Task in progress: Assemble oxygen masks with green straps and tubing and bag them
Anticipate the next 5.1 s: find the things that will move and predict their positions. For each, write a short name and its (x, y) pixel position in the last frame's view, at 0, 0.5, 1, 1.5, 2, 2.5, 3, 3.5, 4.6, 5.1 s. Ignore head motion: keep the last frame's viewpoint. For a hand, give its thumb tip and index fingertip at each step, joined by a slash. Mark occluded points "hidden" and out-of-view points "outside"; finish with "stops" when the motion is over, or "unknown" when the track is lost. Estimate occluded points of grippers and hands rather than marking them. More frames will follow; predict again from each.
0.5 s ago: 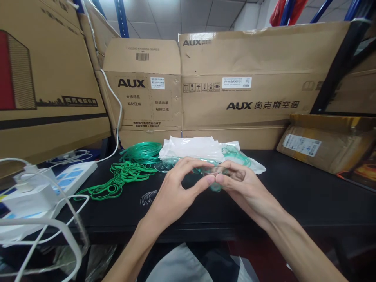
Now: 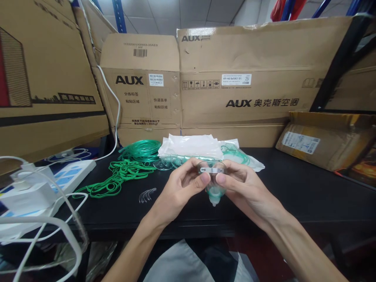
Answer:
clear oxygen mask: (214, 183) (205, 183) (204, 185) (208, 183) (206, 190) (205, 193) (209, 193) (231, 187) stops
green elastic strap: hidden hidden hidden hidden hidden (132, 171) (149, 147) (202, 186) stops
metal nose clip: (212, 170) (209, 172) (207, 178) (205, 173) (201, 187) (199, 191) (202, 190) (223, 184) hidden hidden
left hand: (210, 174)/(208, 176) (211, 171)/(213, 175) (210, 181)/(210, 185) (208, 175)/(211, 189) (163, 162)/(164, 167) (130, 165)/(131, 170) (145, 146)/(150, 145) (191, 182)/(195, 188) (191, 187)/(192, 192) (193, 193)/(194, 198)
right hand: (215, 177)/(216, 177) (213, 174)/(215, 180) (209, 180)/(210, 186) (210, 171)/(204, 169) (202, 192)/(198, 182) (204, 195)/(198, 187) (210, 196)/(203, 186) (230, 186)/(224, 177) (207, 191)/(210, 192) (210, 190)/(211, 194)

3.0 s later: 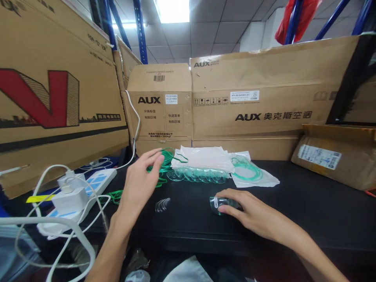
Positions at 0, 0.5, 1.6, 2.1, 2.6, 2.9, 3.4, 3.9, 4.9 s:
clear oxygen mask: (223, 205) (245, 200) (243, 200) (243, 200) (243, 200) (243, 200) (243, 200) (243, 200) (229, 188)
green elastic strap: (167, 159) (215, 198) (212, 197) (213, 196) (213, 206) (211, 200) (217, 199) (224, 199) (226, 199)
metal nose clip: (216, 202) (236, 198) hidden hidden hidden hidden hidden (237, 196) hidden
left hand: (165, 158)/(168, 156) (205, 193)/(208, 199) (205, 198)/(205, 203) (207, 204)/(207, 209) (209, 206)/(209, 204) (203, 202)/(206, 200) (219, 206)/(219, 208) (219, 201)/(219, 206) (222, 198)/(225, 197)
right hand: (223, 208)/(216, 198) (243, 200)/(236, 190) (220, 203)/(223, 204) (223, 203)/(224, 207) (214, 210)/(211, 211) (220, 204)/(222, 209) (222, 203)/(218, 211) (239, 192)/(237, 188) (232, 191)/(229, 185)

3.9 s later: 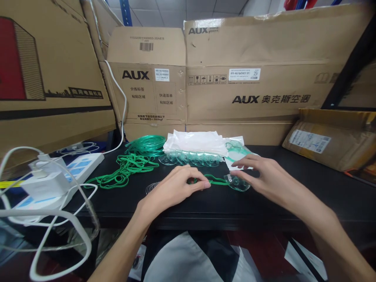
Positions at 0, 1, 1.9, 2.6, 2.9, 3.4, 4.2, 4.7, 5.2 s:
clear oxygen mask: (239, 182) (222, 170) (219, 173) (218, 182) (215, 181) (214, 178) (204, 175) (211, 173) (218, 173)
green elastic strap: (216, 181) (218, 181) (212, 182) (208, 185) (207, 179) (214, 177) (209, 169) (206, 184) (210, 182)
left hand: (211, 183)/(211, 188) (214, 180)/(217, 180) (214, 176)/(214, 181) (214, 173)/(211, 189) (216, 179)/(215, 167) (214, 178)/(215, 171) (205, 174)/(206, 168) (213, 173)/(211, 172) (208, 183)/(205, 186)
right hand: (231, 174)/(230, 171) (225, 173)/(221, 168) (221, 174)/(217, 165) (215, 177)/(214, 181) (217, 174)/(215, 178) (226, 169)/(224, 174) (244, 156)/(244, 159) (214, 169)/(212, 156) (212, 170)/(211, 163)

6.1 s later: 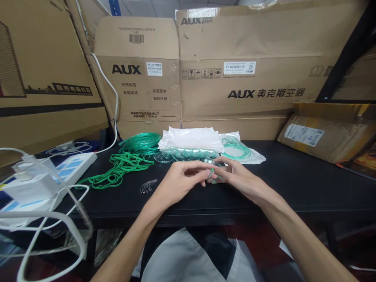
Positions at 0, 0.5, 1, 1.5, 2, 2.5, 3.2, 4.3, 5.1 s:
clear oxygen mask: (213, 171) (213, 164) (212, 162) (209, 164) (212, 167) (215, 172) (212, 172) (201, 170) (201, 158)
green elastic strap: (212, 172) (205, 170) (209, 169) (205, 176) (203, 175) (204, 178) (202, 169) (208, 161) (204, 161)
left hand: (213, 173)/(218, 170) (204, 162)/(205, 162) (200, 166)/(200, 169) (197, 165)/(199, 168) (201, 163)/(202, 162) (204, 166)/(207, 162) (216, 171)/(208, 161) (201, 169)/(201, 164) (200, 158)/(198, 151)
right hand: (210, 166)/(210, 164) (216, 166)/(212, 156) (217, 166)/(213, 156) (211, 171)/(210, 160) (220, 164)/(213, 157) (213, 162)/(208, 160) (211, 164)/(210, 164) (233, 147)/(232, 149) (209, 161)/(208, 157)

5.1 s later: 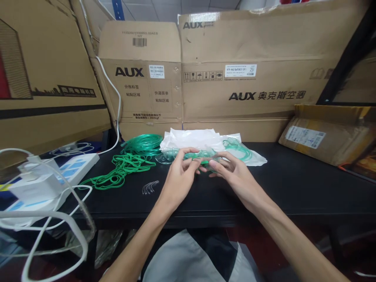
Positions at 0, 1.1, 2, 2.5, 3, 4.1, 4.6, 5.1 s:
clear oxygen mask: (203, 160) (243, 133) (243, 148) (243, 148) (270, 167) (223, 183) (238, 160) (226, 177)
green elastic strap: (206, 163) (244, 131) (241, 150) (240, 151) (262, 179) (220, 202) (229, 182) (234, 207)
coil of green tubing: hidden hidden (146, 131) (132, 97) (211, 184) (204, 188) (202, 181) (202, 182)
left hand: (202, 159)/(200, 153) (255, 154)/(250, 146) (152, 132)/(149, 134) (140, 94)/(139, 97) (230, 204)/(228, 202) (186, 177)/(192, 185) (198, 181)/(198, 181) (202, 176)/(207, 173)
right hand: (211, 162)/(210, 158) (245, 123)/(246, 123) (250, 141)/(245, 140) (251, 140)/(245, 139) (273, 165)/(262, 156) (220, 177)/(214, 169) (234, 161)/(228, 150) (217, 184)/(211, 173)

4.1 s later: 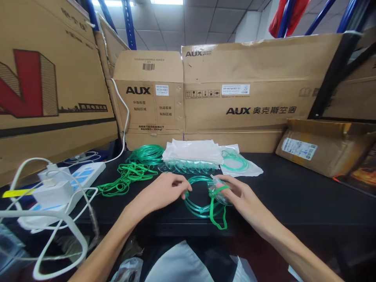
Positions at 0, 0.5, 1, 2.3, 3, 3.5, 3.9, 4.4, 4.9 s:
clear oxygen mask: (219, 192) (232, 171) (222, 186) (221, 186) (222, 190) (223, 192) (222, 190) (221, 184) (218, 183)
green elastic strap: (216, 210) (225, 191) (229, 214) (229, 213) (235, 217) (235, 221) (231, 220) (234, 212) (232, 207)
left hand: (186, 186)/(191, 194) (197, 190)/(197, 190) (201, 186)/(205, 183) (203, 186)/(205, 185) (206, 185)/(208, 182) (204, 183)/(207, 187) (201, 184)/(205, 192) (206, 181)/(207, 191) (204, 184)/(202, 201)
right hand: (217, 186)/(212, 179) (228, 172)/(224, 162) (214, 192)/(208, 183) (213, 189)/(211, 188) (213, 183)/(218, 196) (214, 183)/(222, 201) (212, 187)/(216, 198) (215, 186)/(212, 183) (220, 187)/(208, 180)

